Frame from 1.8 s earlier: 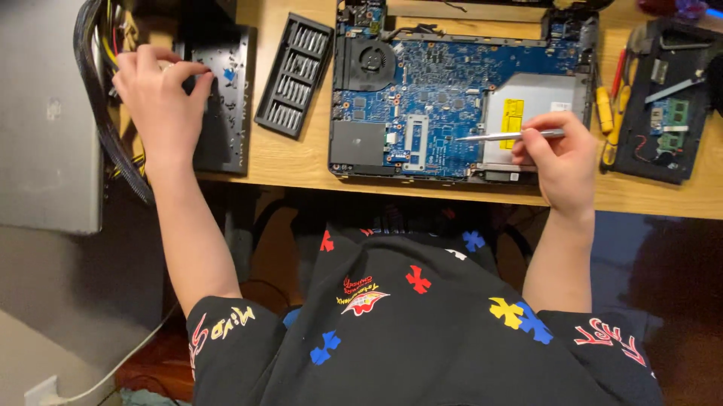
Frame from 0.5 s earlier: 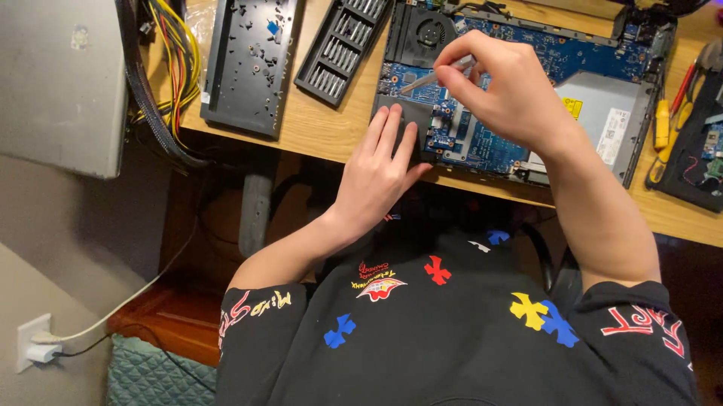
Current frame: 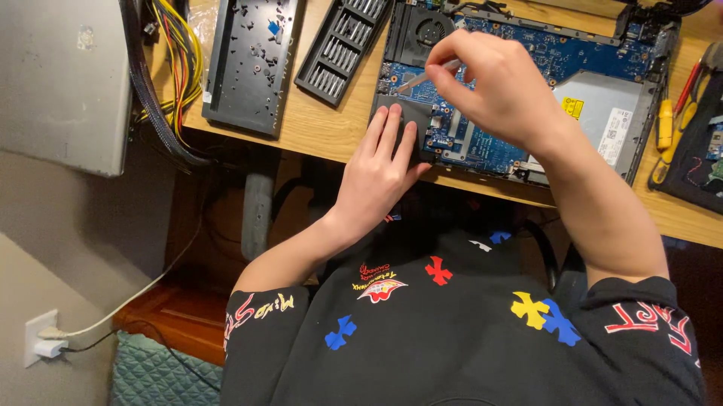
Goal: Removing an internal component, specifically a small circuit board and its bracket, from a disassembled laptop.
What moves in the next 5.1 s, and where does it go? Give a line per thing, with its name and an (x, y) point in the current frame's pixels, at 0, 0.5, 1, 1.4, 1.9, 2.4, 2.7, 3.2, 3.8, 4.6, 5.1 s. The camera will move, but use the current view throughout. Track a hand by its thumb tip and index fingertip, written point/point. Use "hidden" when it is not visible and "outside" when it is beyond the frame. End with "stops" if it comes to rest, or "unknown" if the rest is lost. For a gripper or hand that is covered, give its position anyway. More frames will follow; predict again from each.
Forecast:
silver precision screwdriver: (427, 77) (421, 79) (418, 79) (406, 83) hidden hidden hidden hidden hidden hidden hidden
left hand: (422, 167)/(408, 126) (423, 167)/(409, 126) (422, 167)/(409, 126) (423, 166)/(409, 126) (419, 167)/(407, 131) (385, 106)/(383, 95) (389, 104)/(390, 88) (382, 110)/(384, 91) (383, 108)/(384, 89) (384, 105)/(383, 84) (385, 102)/(381, 89)
right hand: (433, 74)/(440, 65) (429, 75)/(437, 69) (425, 74)/(437, 69) (411, 71)/(426, 70) (377, 59)/(400, 51) (393, 71)/(396, 53) (393, 81)/(394, 68) (388, 79)/(388, 63) (391, 78)/(391, 66) (393, 76)/(398, 53) (399, 86)/(401, 58)

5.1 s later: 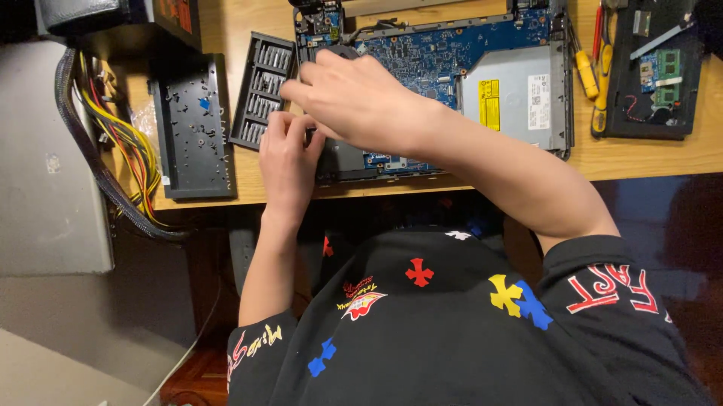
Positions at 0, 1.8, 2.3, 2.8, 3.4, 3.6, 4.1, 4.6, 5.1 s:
silver precision screwdriver: hidden (479, 117) (474, 113) (465, 116) (329, 162) (329, 166) hidden hidden hidden
left hand: (323, 132)/(313, 123) (179, 126)/(165, 134) unknown
right hand: (318, 120)/(311, 95) (501, 112)/(493, 114) (499, 109)/(490, 107) (488, 108)/(484, 108) (344, 162)/(338, 154) (342, 166)/(337, 158) (320, 190)/(313, 181) (312, 174)/(308, 164) (319, 176)/(316, 167)

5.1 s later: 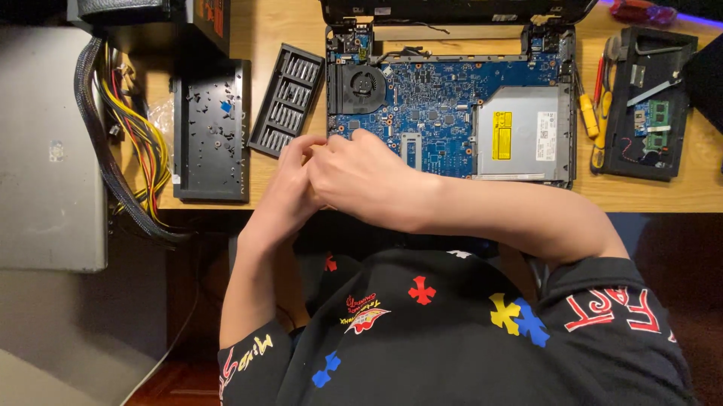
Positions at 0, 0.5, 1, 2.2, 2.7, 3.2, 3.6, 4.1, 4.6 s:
silver precision screwdriver: hidden hidden hidden (479, 161) (496, 144) (495, 129) (488, 138) (460, 179) (478, 164)
left hand: (334, 194)/(333, 156) (334, 193)/(333, 159) (339, 198)/(331, 176) (427, 184)/(424, 160) (383, 149)/(373, 147) (182, 123)/(167, 124) (206, 124)/(201, 121) (443, 179)/(450, 165) (270, 105)/(267, 97)
right hand: (339, 190)/(337, 180) (340, 195)/(334, 183) (338, 191)/(339, 177) (494, 158)/(496, 156) (512, 144)/(513, 147) (513, 136)/(514, 134) (504, 139)/(504, 140) (468, 189)/(464, 174) (479, 173)/(479, 163)

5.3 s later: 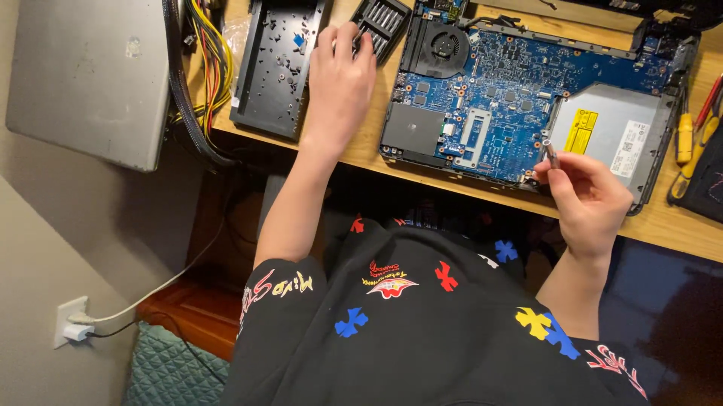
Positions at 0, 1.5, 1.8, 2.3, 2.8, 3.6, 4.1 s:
silver precision screwdriver: (554, 161) (389, 22) (405, 61) stops
black screwdriver bit case: (371, 43) (395, 50) (431, 54) stops
small circuit board with black bracket: (419, 131) (419, 131) (419, 131) (438, 136) (441, 129) (480, 125) (536, 158)
yellow-handled toothbrush: (705, 140) (705, 140) (705, 140) (705, 140) (705, 140) (705, 140) (717, 148)
left hand: (373, 56)/(366, 38) (383, 43)/(373, 29) (440, 106)/(443, 70) (458, 166)/(474, 104) (457, 158)/(466, 106) (518, 87)/(517, 78) (554, 124)/(577, 127)
right hand: (554, 169)/(557, 156) (552, 155)/(552, 148) (505, 155)/(521, 130) (479, 163)/(490, 134) (478, 162)/(488, 148) (536, 152)/(532, 150) outside

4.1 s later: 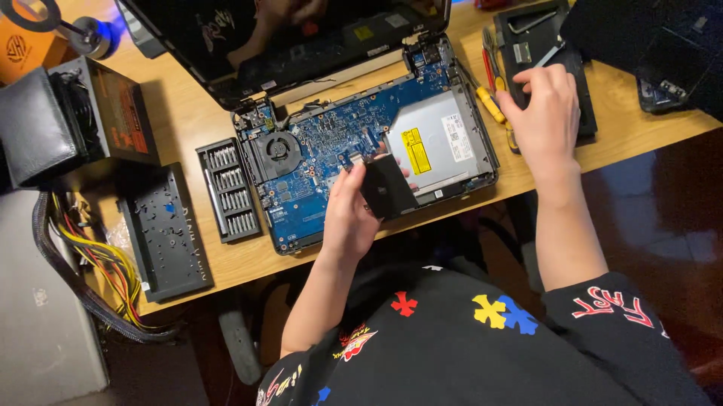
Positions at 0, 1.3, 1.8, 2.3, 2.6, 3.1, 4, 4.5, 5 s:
small circuit board with black bracket: (383, 185) (363, 192) (373, 194) (368, 192) (369, 190) (374, 200) (378, 217) (378, 223) (374, 226)
yellow-handled toothbrush: (502, 92) (401, 216) (401, 214) (412, 218) (404, 190) (408, 202) (412, 209) (413, 220) (416, 226)
left hand: (359, 167)/(382, 154) (322, 200)/(384, 166) (334, 203)/(388, 168) (359, 186)/(370, 178) (334, 180)/(352, 148) (346, 199)/(360, 161) (364, 222)/(357, 174) stops
right hand: (506, 95)/(520, 85) (415, 229)/(400, 206) (416, 230)/(403, 208) (416, 225)/(409, 205) (413, 204)/(404, 179) (420, 216)/(408, 195) (427, 224)/(409, 205) (429, 221)/(413, 204) (432, 225)/(416, 209)

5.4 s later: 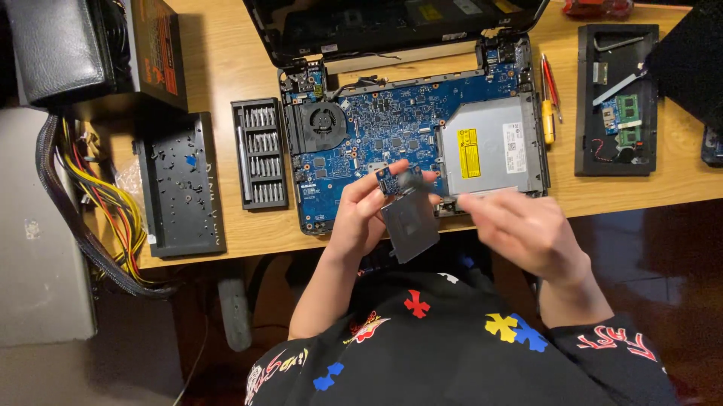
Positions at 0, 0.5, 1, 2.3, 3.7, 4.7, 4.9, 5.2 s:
small circuit board with black bracket: (408, 219) (418, 209) (417, 225) (429, 209) (423, 212) (415, 206) stops
yellow-handled toothbrush: (458, 200) (456, 195) (447, 215) (468, 193) (486, 190) (439, 211) stops
left hand: (382, 192)/(407, 161) (383, 191)/(407, 167) (380, 211)/(421, 168) (402, 224)/(409, 166) (393, 225)/(401, 167) (396, 226)/(392, 158) (395, 229)/(393, 160) (389, 230)/(388, 160)
right hand: (476, 215)/(463, 197) (471, 211)/(460, 192) (476, 213)/(466, 194) (474, 216)/(465, 195) (475, 211)/(475, 184) (452, 218)/(450, 185) (444, 227)/(437, 195) (447, 227)/(435, 195)

